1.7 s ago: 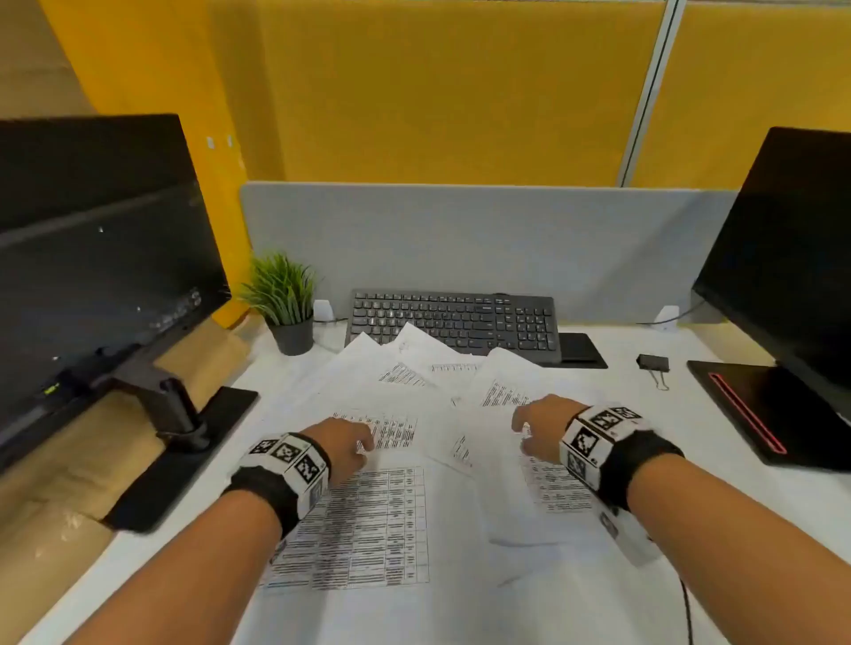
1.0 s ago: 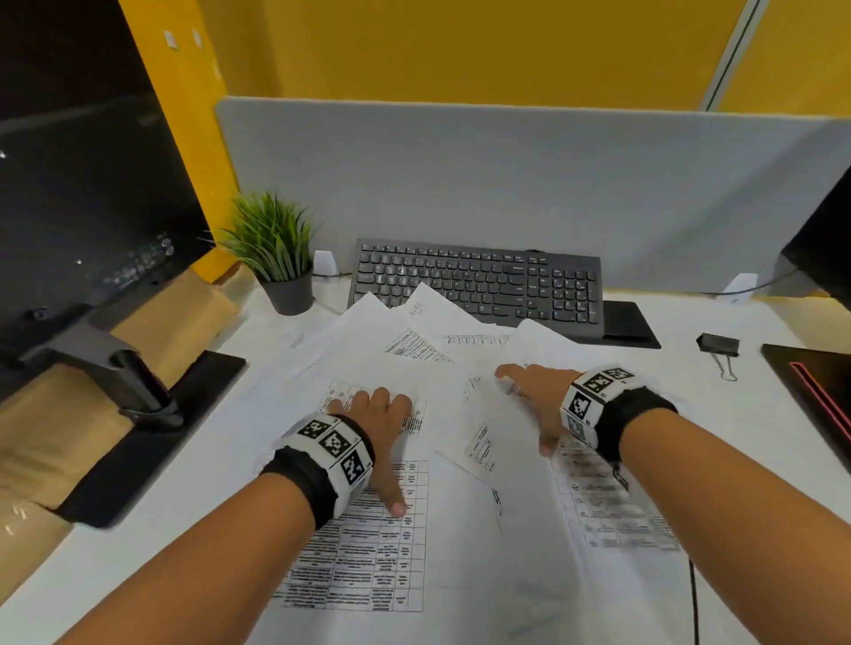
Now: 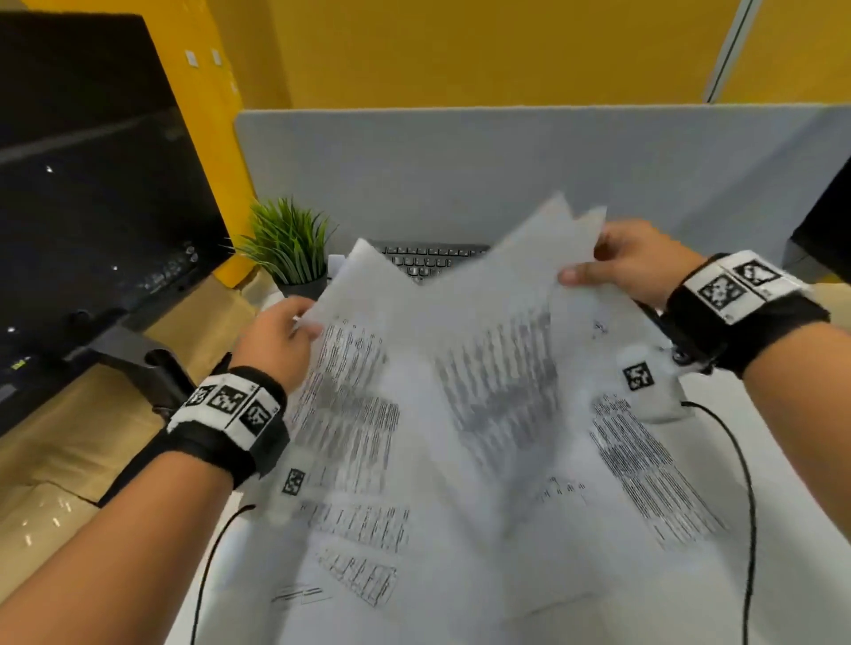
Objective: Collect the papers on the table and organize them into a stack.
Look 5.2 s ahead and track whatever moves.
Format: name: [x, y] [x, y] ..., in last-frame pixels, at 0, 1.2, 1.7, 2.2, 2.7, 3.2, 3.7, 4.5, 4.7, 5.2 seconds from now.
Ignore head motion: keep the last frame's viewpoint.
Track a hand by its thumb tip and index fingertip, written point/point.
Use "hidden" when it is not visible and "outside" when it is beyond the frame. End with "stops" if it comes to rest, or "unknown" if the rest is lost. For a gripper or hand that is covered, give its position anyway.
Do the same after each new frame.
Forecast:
stack of printed papers: [445, 379] [273, 348] [303, 356] [325, 362] [418, 364] [393, 362] [290, 364] [281, 373] stops
left hand: [316, 317]/[323, 307] [222, 381]/[212, 357] [246, 384]/[238, 362] [270, 386]/[265, 362] [327, 377]/[330, 365] [344, 388]/[332, 366] [241, 383]/[226, 369] [238, 395]/[221, 383] [240, 400]/[228, 387] [250, 402]/[240, 389]
right hand: [544, 281]/[552, 274] [427, 411]/[447, 393] [537, 431]/[553, 413] [568, 275]/[573, 248] [490, 326]/[489, 316] [463, 337]/[468, 308] [609, 418]/[662, 388] [478, 362]/[483, 355] [474, 402]/[486, 372] [479, 393]/[493, 359]

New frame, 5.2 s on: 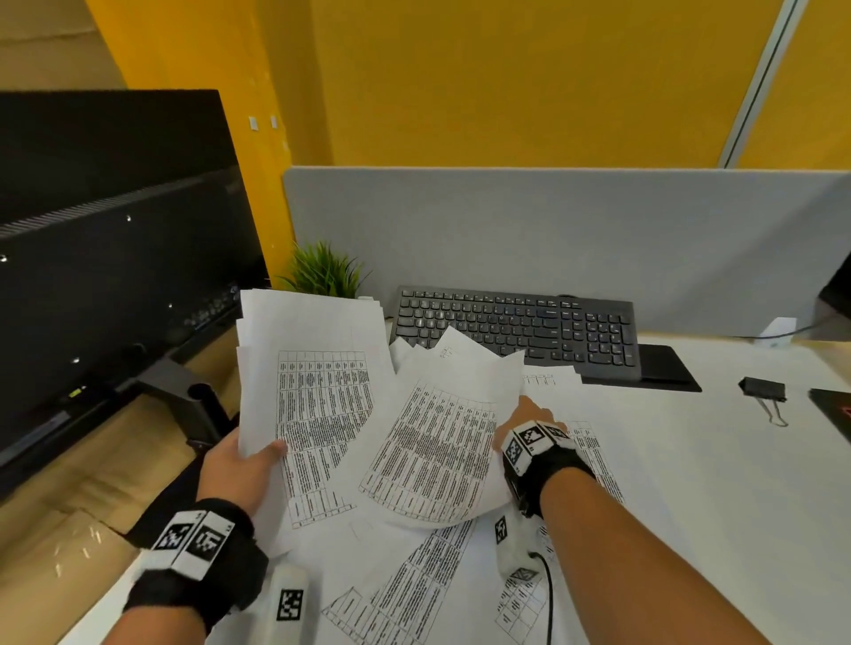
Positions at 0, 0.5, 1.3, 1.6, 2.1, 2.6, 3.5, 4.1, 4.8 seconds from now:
stack of printed papers: [316, 415] [325, 417] [465, 376] [474, 387] [477, 383] [490, 385] [501, 424] [518, 393] [450, 386]
left hand: [282, 439]/[272, 426] [289, 440]/[278, 424] [396, 408]/[384, 392] [419, 386]/[417, 368] [410, 380]/[392, 357] [420, 385]/[401, 364] [408, 406]/[387, 378] [450, 342]/[407, 285] [383, 393]/[377, 369]
right hand: [505, 441]/[519, 406] [519, 419]/[522, 416] [542, 348]/[545, 337] [536, 352]/[544, 327] [552, 388]/[575, 353] [560, 412]/[573, 383] [617, 434]/[622, 394] [586, 361]/[583, 354] [544, 429]/[549, 402]

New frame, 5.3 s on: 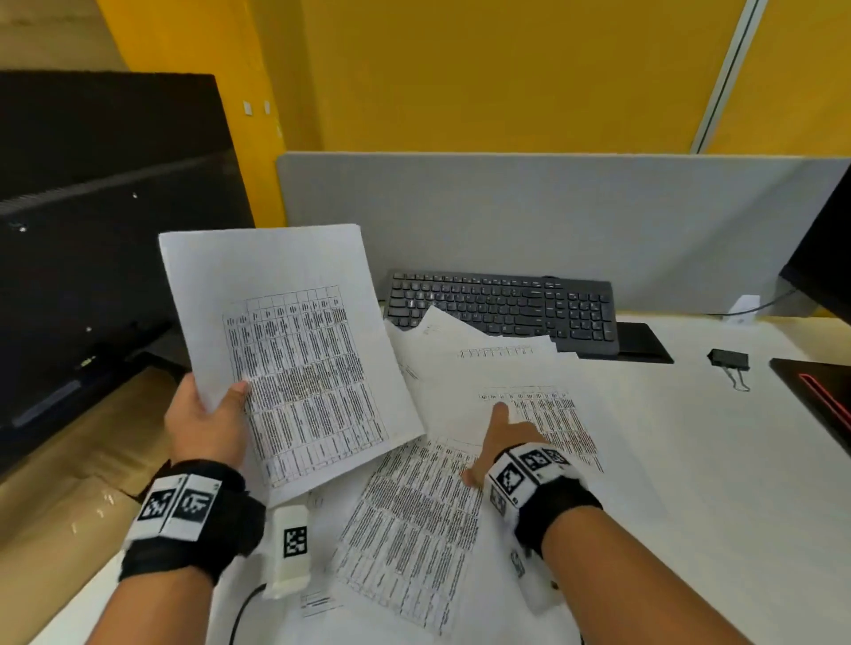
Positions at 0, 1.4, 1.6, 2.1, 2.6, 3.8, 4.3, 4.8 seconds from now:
stack of printed papers: [290, 359] [281, 368] [290, 359] [449, 377] [400, 356] [290, 378] [306, 380] [324, 379]
left hand: [242, 379]/[224, 361] [228, 388]/[217, 375] [239, 376]/[229, 362] [360, 329]/[390, 341] [346, 349]/[336, 328] [247, 384]/[231, 369] [261, 388]/[245, 370] [281, 378]/[268, 358]
right hand: [467, 468]/[501, 404] [506, 389]/[501, 372] [553, 264]/[550, 244] [487, 354]/[513, 340] [488, 317]/[489, 306] [472, 432]/[485, 381] [470, 431]/[495, 402] [533, 224]/[534, 201]

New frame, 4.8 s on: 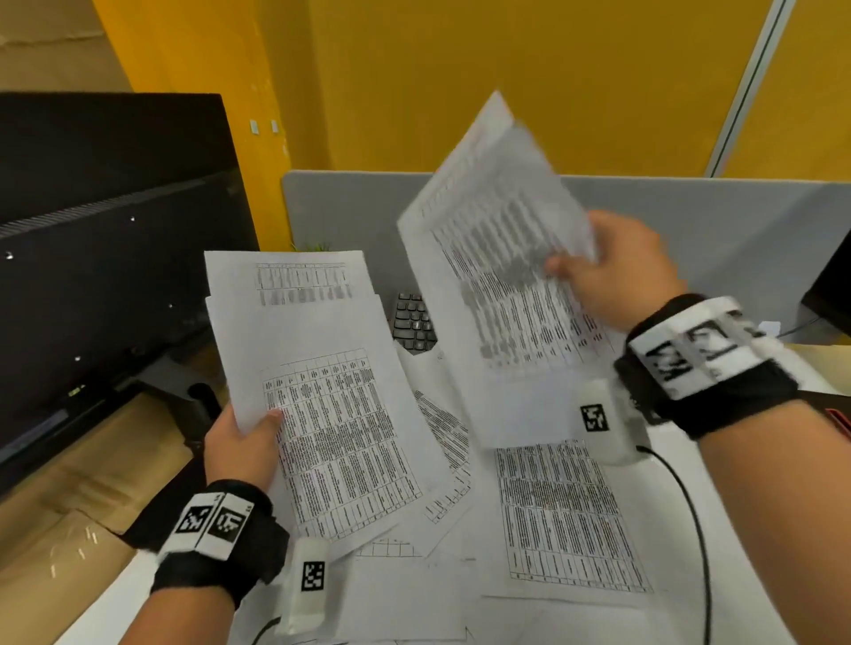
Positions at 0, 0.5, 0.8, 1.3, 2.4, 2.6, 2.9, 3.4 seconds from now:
stack of printed papers: [323, 410] [468, 387] [459, 333] [468, 337] [476, 384] [470, 379] [476, 379] [482, 405]
left hand: [278, 410]/[265, 387] [396, 359]/[413, 373] [416, 348]/[393, 324] [404, 350]/[373, 324] [398, 385]/[390, 371] [419, 356]/[319, 283] [374, 333]/[372, 312] [387, 383]/[384, 370]
right hand: [547, 255]/[548, 229] [515, 382]/[527, 374] [516, 334]/[528, 310] [533, 368]/[552, 339] [533, 411]/[534, 389] [553, 380]/[548, 384] [600, 339]/[643, 281] [586, 417]/[577, 384]

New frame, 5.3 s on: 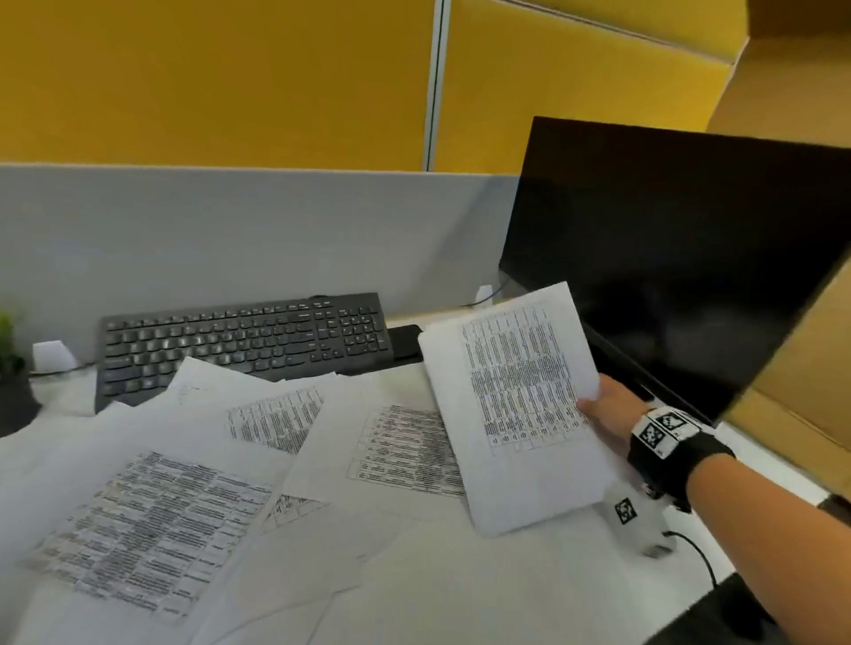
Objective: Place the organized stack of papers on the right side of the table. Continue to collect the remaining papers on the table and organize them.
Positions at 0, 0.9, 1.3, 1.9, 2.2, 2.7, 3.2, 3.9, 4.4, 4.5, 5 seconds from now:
bunch of printed papers: [166, 519] [166, 519] [173, 532] [110, 545] [19, 565] [82, 557] [84, 562] [152, 475] [76, 500] [54, 531] outside

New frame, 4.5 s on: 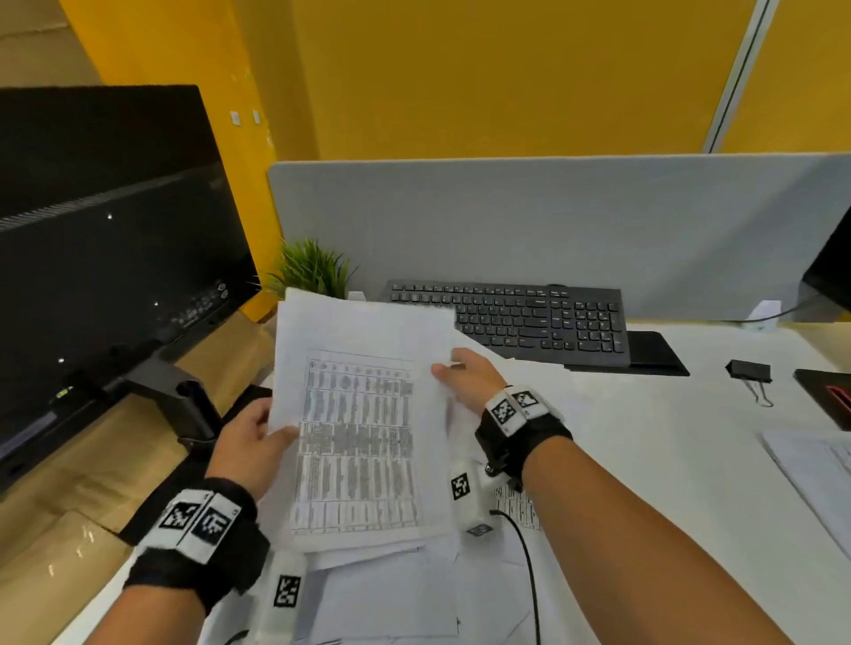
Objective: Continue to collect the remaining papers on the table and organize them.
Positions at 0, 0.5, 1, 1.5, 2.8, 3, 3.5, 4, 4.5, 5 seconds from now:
bunch of printed papers: [362, 426] [328, 417] [342, 414] [363, 408] [314, 377] [275, 395] [277, 415] [287, 413] [285, 417] [387, 358]
left hand: [295, 426]/[298, 408] [269, 426]/[258, 406] [280, 420]/[271, 401] [296, 418]/[294, 397] [262, 392]/[255, 378] [231, 419]/[215, 404] [238, 441]/[219, 425] [252, 439]/[232, 424] [248, 444]/[231, 428] [317, 418]/[318, 407]
right hand: [433, 368]/[439, 360] [483, 416]/[488, 406] [555, 423]/[568, 406] [596, 211]/[581, 199] [467, 342]/[468, 314] [439, 397]/[449, 376] [437, 409]/[455, 399] [434, 396]/[449, 385] [462, 344]/[465, 350] [453, 335]/[461, 323]

